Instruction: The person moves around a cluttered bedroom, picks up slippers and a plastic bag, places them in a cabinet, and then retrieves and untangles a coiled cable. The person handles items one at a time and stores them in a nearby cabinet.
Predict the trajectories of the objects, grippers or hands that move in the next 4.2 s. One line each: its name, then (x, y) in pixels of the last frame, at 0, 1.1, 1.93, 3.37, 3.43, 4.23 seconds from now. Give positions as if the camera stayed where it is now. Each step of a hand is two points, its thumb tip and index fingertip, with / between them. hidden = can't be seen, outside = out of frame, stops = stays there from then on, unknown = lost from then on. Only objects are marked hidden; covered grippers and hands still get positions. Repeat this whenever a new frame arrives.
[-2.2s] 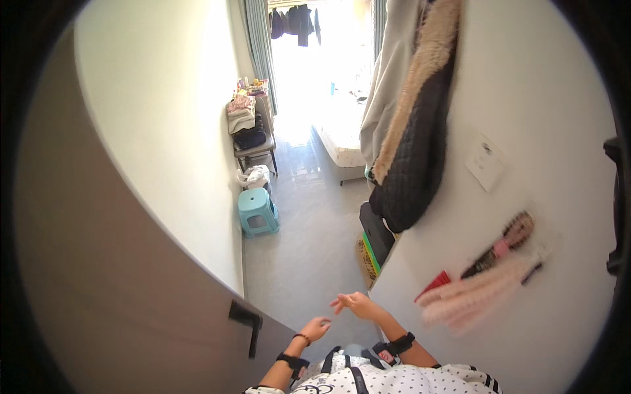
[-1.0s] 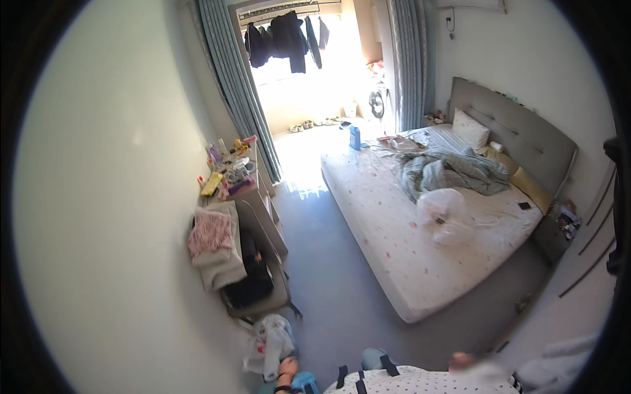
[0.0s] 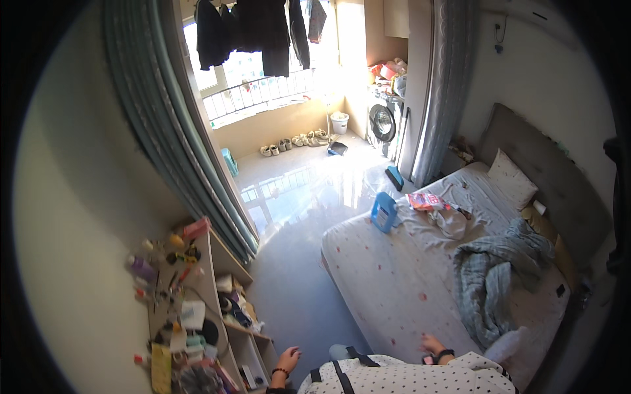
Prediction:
pink slide slipper: hidden (409, 67) (409, 67) (408, 64) (406, 64) (366, 137)
left hand: (297, 351)/(298, 348) (271, 181)/(271, 184) (310, 138)/(310, 142) (359, 112)/(360, 114) (359, 112)/(360, 114) (359, 106)/(359, 108)
right hand: (419, 342)/(419, 340) (362, 220)/(358, 226) (383, 113)/(382, 116) (411, 62)/(409, 63) (406, 63)/(405, 63) (364, 138)/(363, 136)

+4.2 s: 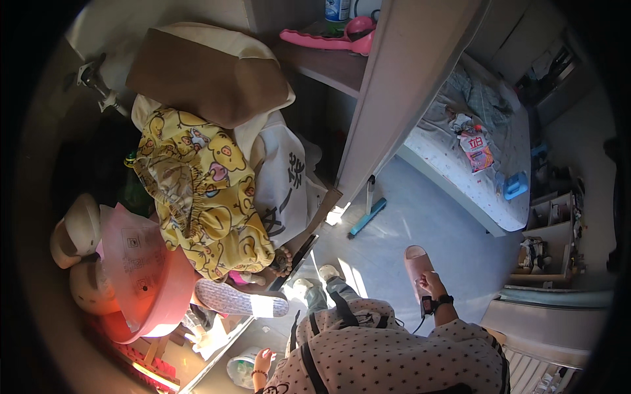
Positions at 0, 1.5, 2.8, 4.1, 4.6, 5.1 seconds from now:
pink slide slipper: (419, 270) hidden hidden (374, 233) stops
cream clog slipper: (75, 230) (81, 237) (153, 128) (260, 186) (331, 176) (423, 208)
cream clog slipper: (96, 288) (96, 288) (109, 265) (212, 224) (299, 219) (404, 235)
left hand: (270, 351)/(270, 347) (258, 355)/(252, 344) (110, 250)/(102, 247) (228, 269)/(215, 254) (341, 248)/(335, 235) (404, 231)/(403, 211)
right hand: (422, 271)/(422, 276) (74, 238)/(82, 232) (147, 77)/(154, 84) (277, 205)/(235, 175) (357, 235)/(344, 219) (420, 239)/(420, 226)

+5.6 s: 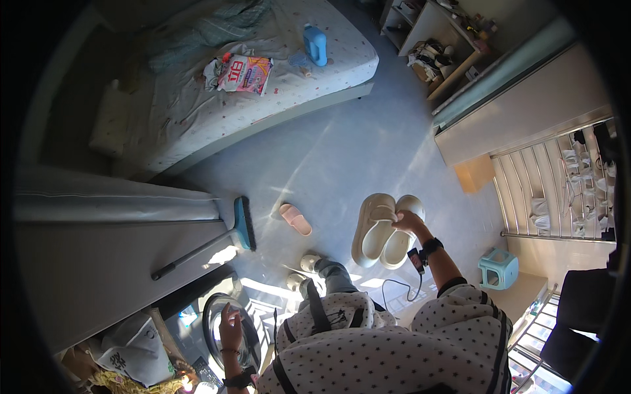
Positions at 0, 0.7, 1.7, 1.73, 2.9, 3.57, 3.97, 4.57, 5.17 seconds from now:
cream clog slipper: (373, 230) (377, 159) hidden hidden hidden hidden hidden hidden hidden
translucent printed plastic bag with pink packet: outside outside outside outside outside outside hidden (75, 372) hidden
left hand: (238, 316)/(229, 304) (252, 349)/(247, 343) outside outside outside outside outside outside outside
right hand: (391, 227)/(395, 216) (403, 245)/(403, 247) (201, 390)/(202, 384) outside outside unknown

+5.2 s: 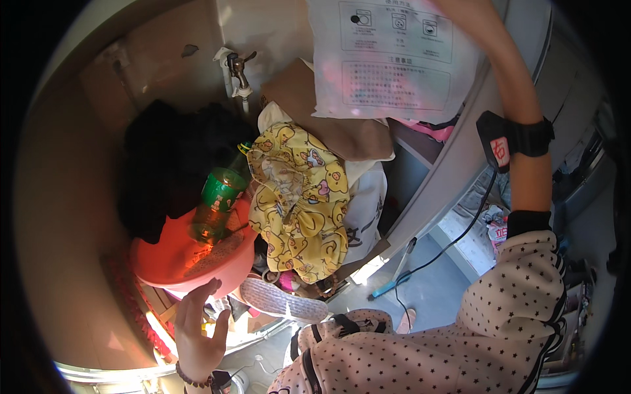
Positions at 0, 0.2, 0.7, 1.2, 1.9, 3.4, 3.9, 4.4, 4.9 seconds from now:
translucent printed plastic bag with pink packet: (392, 57) (390, 70) (421, 266) (482, 291) (495, 248) (484, 271) stops
pink forked plastic holder with round base: (430, 129) (430, 129) (430, 129) (430, 129) (428, 122) (441, 97) (454, 111) (445, 98) (452, 104)
left hand: (225, 315)/(214, 285) (236, 303)/(223, 272) (293, 293)/(291, 270) (356, 283)/(364, 264) (406, 127)/(406, 108) (447, 124)/(438, 110) (446, 125)/(440, 125) stops
right hand: outside outside (486, 213)/(488, 211) (525, 271)/(528, 266) (528, 235)/(529, 229) (521, 257)/(523, 257) (521, 257)/(523, 259) stops

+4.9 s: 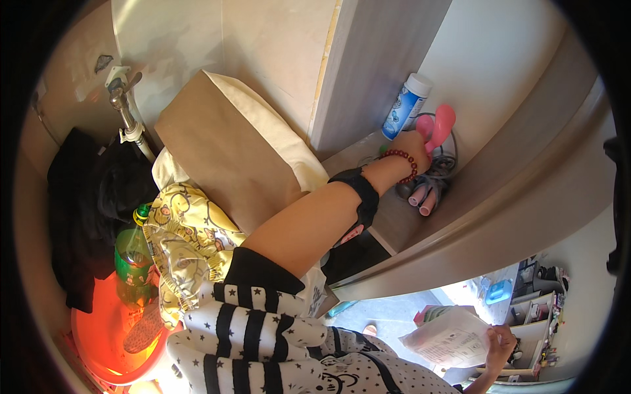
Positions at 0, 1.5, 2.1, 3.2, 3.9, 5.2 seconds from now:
translucent printed plastic bag with pink packet: (447, 336) (442, 328) (441, 323) (427, 327) (396, 376) (358, 389)
pink forked plastic holder with round base: (437, 131) (382, 94) (291, 262) outside outside outside
left hand: (428, 159)/(417, 153) (422, 163)/(408, 154) (362, 247)/(358, 238) (334, 380)/(320, 351) outside/(230, 383) outside
right hand: (489, 331)/(490, 332) (482, 321)/(481, 319) (478, 312)/(479, 309) (459, 309)/(460, 307) (436, 355)/(437, 352) (407, 370)/(406, 369)

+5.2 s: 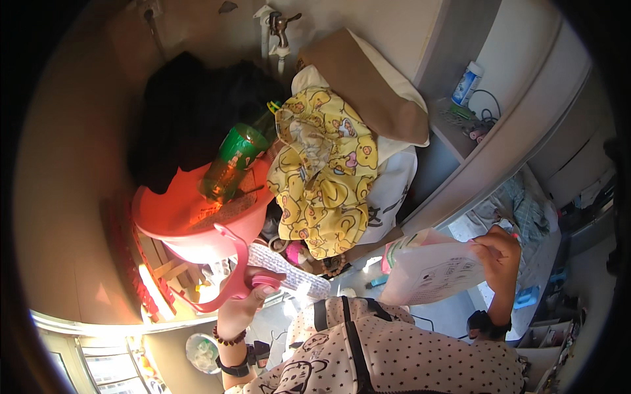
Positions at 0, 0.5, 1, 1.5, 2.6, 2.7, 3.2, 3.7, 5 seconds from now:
translucent printed plastic bag with pink packet: (432, 270) (443, 274) (452, 287) (470, 323) (362, 323) (350, 327) (312, 337) (271, 346) (270, 352)
pink forked plastic holder with round base: (233, 283) (226, 290) (245, 286) (324, 296) outside outside outside outside outside
left hand: (275, 286)/(269, 278) (264, 287)/(258, 280) (284, 290)/(272, 279) (356, 308)/(344, 299) outside outside outside outside outside
right hand: (473, 247)/(474, 242) (487, 256)/(490, 250) (490, 280)/(492, 276) (496, 323)/(496, 322) (366, 319)/(365, 312) (353, 329)/(349, 318) (314, 328)/(314, 326) (271, 340)/(271, 338) (284, 355)/(277, 347)

